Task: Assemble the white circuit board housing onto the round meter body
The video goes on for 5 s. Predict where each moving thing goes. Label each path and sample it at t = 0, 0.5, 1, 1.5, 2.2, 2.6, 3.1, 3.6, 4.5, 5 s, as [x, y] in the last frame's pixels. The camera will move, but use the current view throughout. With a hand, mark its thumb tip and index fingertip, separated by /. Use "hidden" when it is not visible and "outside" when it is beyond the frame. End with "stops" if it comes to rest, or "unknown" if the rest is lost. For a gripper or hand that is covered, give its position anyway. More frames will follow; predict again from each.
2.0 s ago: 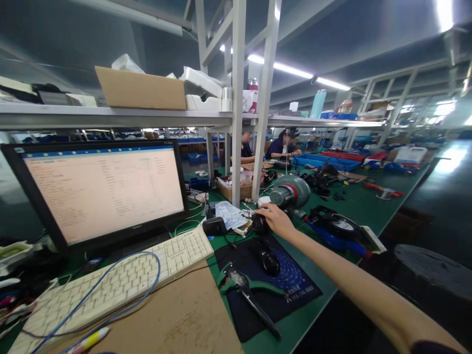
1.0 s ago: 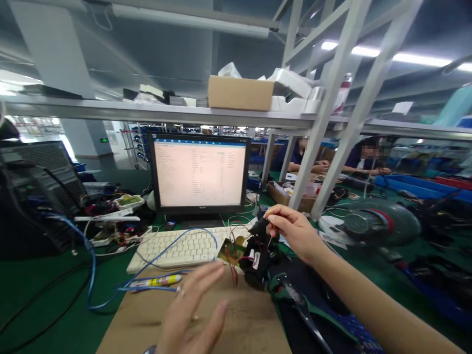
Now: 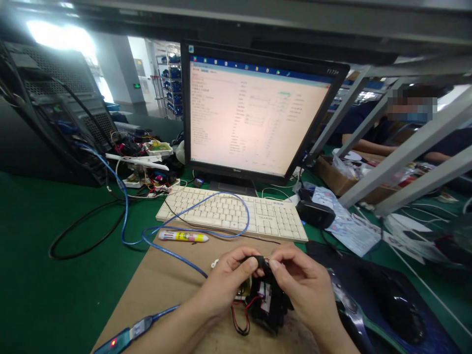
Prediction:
left hand: [259, 261]/[262, 261] [254, 263]/[261, 261] [258, 271]/[262, 272] [254, 269]/[256, 268] [257, 272]/[258, 271] [261, 276]/[260, 284] [259, 286]/[251, 291] [258, 288]/[248, 294] [260, 283]/[264, 276] [249, 258]/[252, 265]
right hand: [271, 260]/[271, 269] [275, 275]/[271, 271] [270, 280]/[269, 280] [266, 286]/[259, 289] [265, 288]/[258, 291] [268, 271]/[264, 270] [264, 275]/[262, 279] [263, 276]/[260, 281] [281, 268]/[275, 264] [274, 264]/[261, 246]

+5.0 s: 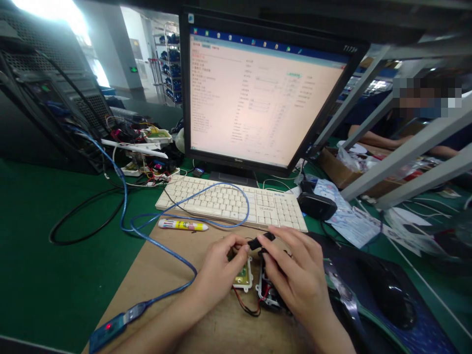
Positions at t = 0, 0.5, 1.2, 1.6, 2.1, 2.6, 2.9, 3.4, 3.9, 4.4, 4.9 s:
left hand: [249, 247]/[252, 253] [253, 254]/[254, 263] [251, 256]/[252, 264] [248, 255]/[249, 262] [255, 254]/[254, 248] [253, 249]/[255, 264] [253, 245]/[251, 271] [245, 237]/[255, 272] [242, 235]/[250, 273] [239, 235]/[248, 273] [228, 225]/[244, 226]
right hand: [274, 253]/[262, 236] [266, 254]/[254, 242] [265, 256]/[254, 243] [266, 254]/[261, 234] [270, 254]/[266, 242] [268, 255]/[263, 256] [275, 248]/[273, 268] [280, 243]/[275, 268] [282, 242]/[285, 269] [282, 242]/[285, 268] [297, 234]/[293, 258]

